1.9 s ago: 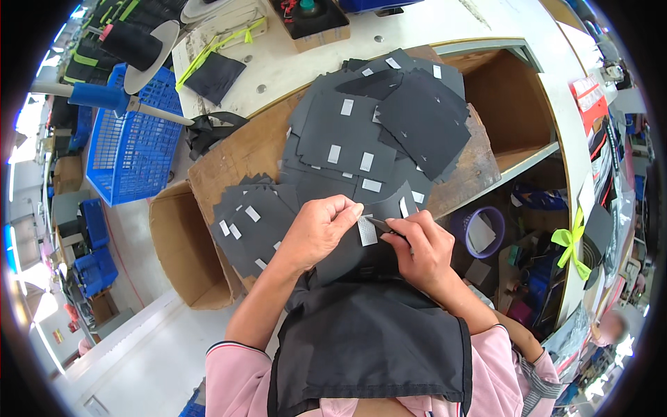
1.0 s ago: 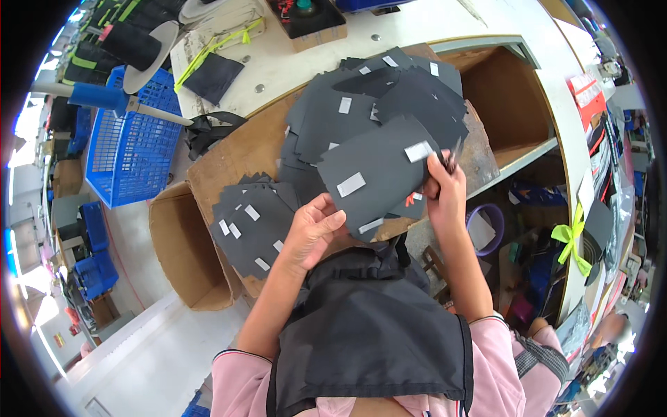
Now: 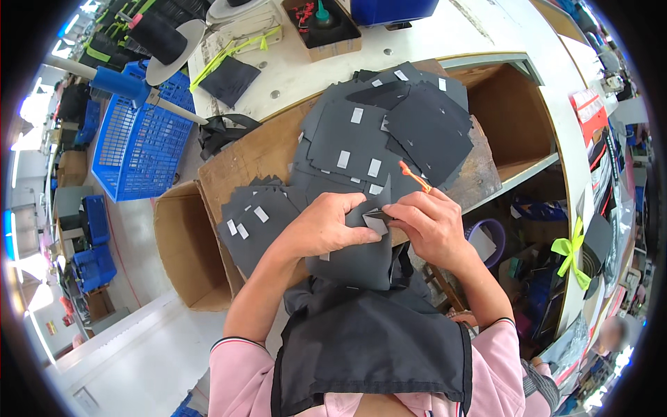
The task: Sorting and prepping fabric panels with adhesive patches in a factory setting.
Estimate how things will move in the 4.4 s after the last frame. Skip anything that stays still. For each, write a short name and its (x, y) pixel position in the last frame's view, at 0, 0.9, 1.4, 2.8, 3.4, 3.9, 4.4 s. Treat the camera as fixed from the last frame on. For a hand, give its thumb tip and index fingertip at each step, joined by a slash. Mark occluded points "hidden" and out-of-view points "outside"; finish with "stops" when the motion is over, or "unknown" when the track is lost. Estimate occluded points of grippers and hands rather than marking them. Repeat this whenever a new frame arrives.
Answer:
thread snips with orange cord: (388, 215) (420, 194) (390, 221) (366, 179) (407, 211) (395, 206) (402, 221)
dark gray fabric panel with white patches: (356, 242) (365, 235) (366, 234) (268, 217) stops
dark gray fabric panel with white patches: (356, 141) (356, 141) (356, 141) (353, 139) (348, 155) (337, 234) (343, 232)
left hand: (377, 237)/(365, 222) (367, 246)/(367, 219) (370, 230)/(364, 216) (339, 175)/(338, 171) (351, 186)/(348, 177) (356, 216)/(358, 212) (353, 211)/(361, 212)
right hand: (396, 223)/(392, 210) (400, 203)/(410, 199) (385, 227)/(389, 210) (376, 181)/(373, 162) (393, 196)/(381, 183) (386, 211)/(393, 195) (389, 224)/(396, 207)

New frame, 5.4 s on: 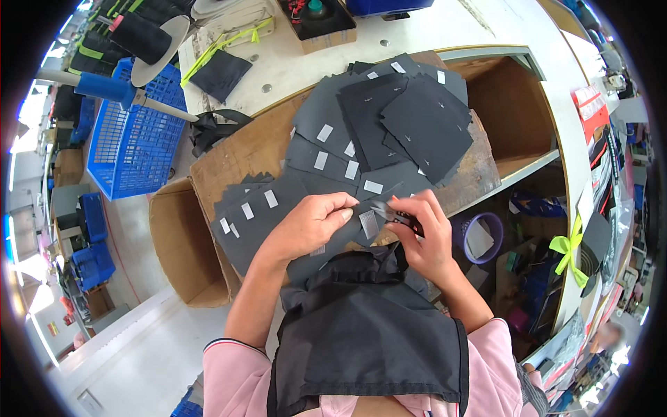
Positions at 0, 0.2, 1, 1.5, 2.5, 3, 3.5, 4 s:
thread snips with orange cord: (396, 217) (393, 218) (370, 221) (371, 224) (393, 201) (395, 189) (389, 214) (385, 207)
dark gray fabric panel with white patches: (333, 238) (330, 245) (327, 225) (332, 230) (325, 188) (335, 207) (342, 219) (348, 223)
left hand: (349, 212)/(356, 212) (354, 215)/(361, 213) (347, 232)/(339, 210) (350, 238)/(345, 216) (313, 196)/(298, 171) (280, 171)/(310, 161) (341, 204)/(338, 180) (342, 215)/(343, 169)
right hand: (387, 225)/(392, 205) (377, 228)/(386, 212) (365, 229)/(367, 209) (374, 230)/(371, 216) (380, 194)/(367, 193) (386, 196)/(373, 180) (385, 220)/(390, 193) (389, 215)/(393, 197)

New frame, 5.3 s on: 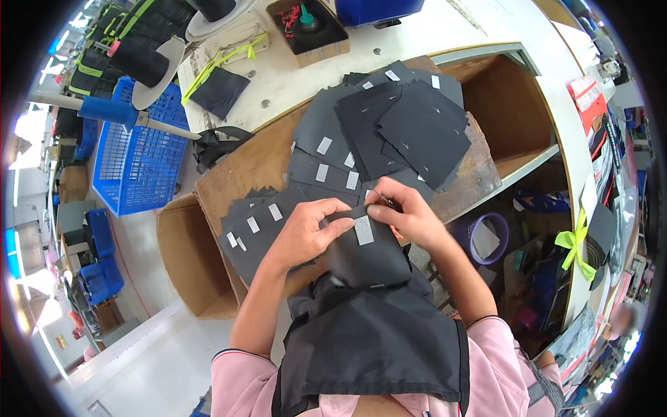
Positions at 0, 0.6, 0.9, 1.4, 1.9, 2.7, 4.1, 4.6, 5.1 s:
thread snips with orange cord: (388, 201) (383, 225) (401, 216) (374, 182) (417, 151) (440, 192) (400, 220) (394, 219) (412, 216)
dark gray fabric panel with white patches: (365, 248) (332, 258) (322, 260) (288, 232) (270, 226) stops
dark gray fabric panel with white patches: (424, 134) (424, 134) (424, 134) (424, 134) (433, 122) (383, 186) (332, 249) (334, 250) (331, 241)
left hand: (348, 225)/(349, 210) (351, 221)/(355, 222) (325, 231)/(328, 227) (253, 215)/(248, 208) (328, 179)/(324, 154) (346, 184)/(355, 182) (356, 216)/(362, 213) (357, 216)/(366, 217) (355, 233)/(360, 216)
right hand: (370, 221)/(372, 210) (390, 236)/(386, 220) (391, 218)/(394, 204) (383, 185)/(379, 159) (415, 158)/(421, 147) (425, 197)/(419, 192) (397, 226)/(403, 210) (398, 229)/(402, 213) (396, 222)/(403, 209)

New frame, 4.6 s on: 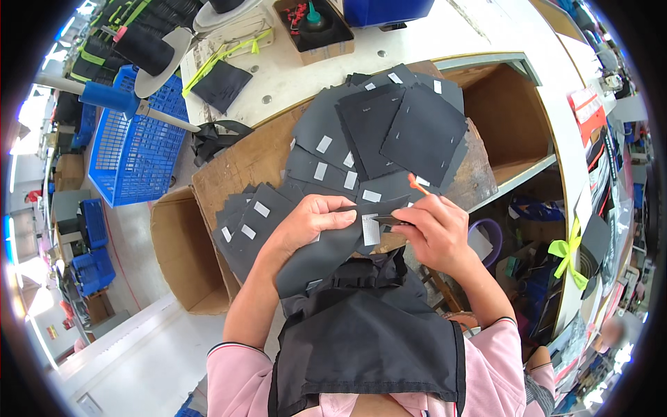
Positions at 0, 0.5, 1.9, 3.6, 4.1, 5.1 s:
thread snips with orange cord: (392, 220) (409, 218) (374, 229) (398, 223) (390, 229) (389, 237)
dark gray fabric panel with white patches: (331, 248) (328, 239) (336, 235) (378, 250) (346, 225) (338, 245)
left hand: (355, 216)/(363, 217) (352, 233)/(357, 215) (354, 246)/(348, 228) (349, 221)/(349, 170) (348, 202)/(349, 217) (352, 215)/(346, 229)
right hand: (395, 230)/(400, 214) (393, 223)/(400, 211) (377, 235)/(379, 222) (376, 241)/(370, 226) (381, 235)/(389, 214) (387, 242)/(389, 226)

